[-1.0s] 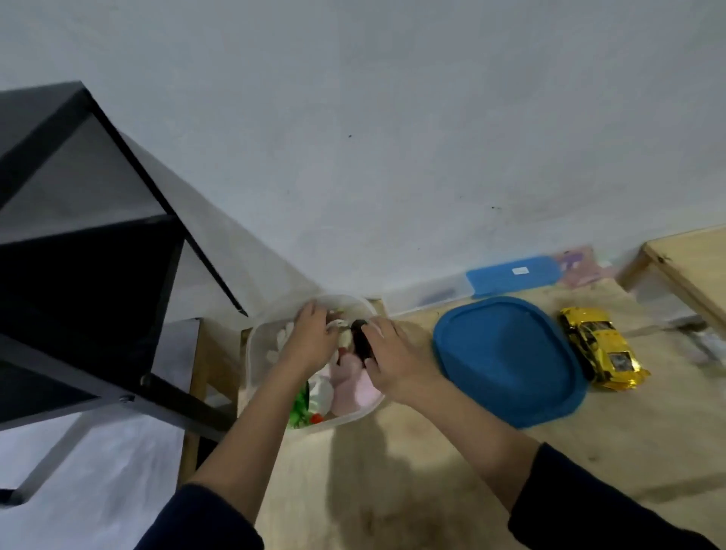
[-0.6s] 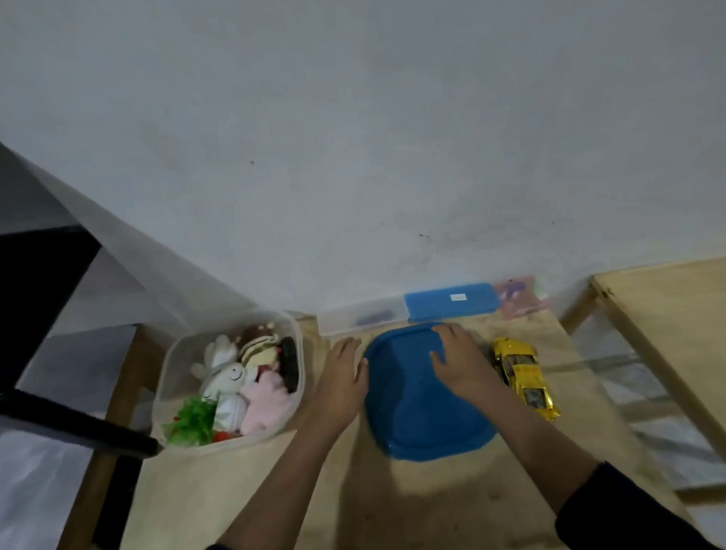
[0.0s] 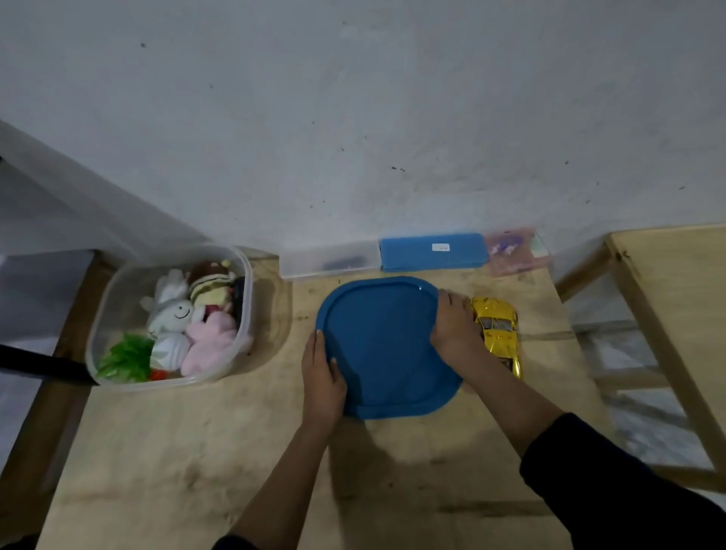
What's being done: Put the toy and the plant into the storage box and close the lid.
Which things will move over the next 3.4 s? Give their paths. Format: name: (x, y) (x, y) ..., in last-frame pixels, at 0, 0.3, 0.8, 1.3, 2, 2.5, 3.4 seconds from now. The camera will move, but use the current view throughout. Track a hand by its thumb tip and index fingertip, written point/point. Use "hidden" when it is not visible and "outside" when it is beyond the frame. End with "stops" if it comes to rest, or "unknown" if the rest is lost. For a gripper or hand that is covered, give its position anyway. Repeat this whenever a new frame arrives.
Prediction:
blue plastic lid: (388, 346) (376, 334) (213, 323) (155, 320) (171, 316) (178, 315) (158, 313)
left hand: (329, 360)/(316, 331) (309, 346)/(302, 313) (143, 331)/(134, 292) (100, 328)/(84, 293) (108, 296)/(104, 274) (151, 291)/(119, 260) (132, 311)/(105, 280)
right hand: (437, 329)/(442, 293) (441, 305)/(439, 279) (296, 286)/(293, 264) (224, 275)/(223, 255) (232, 270)/(241, 252) (244, 281)/(241, 250) (206, 301)/(235, 264)

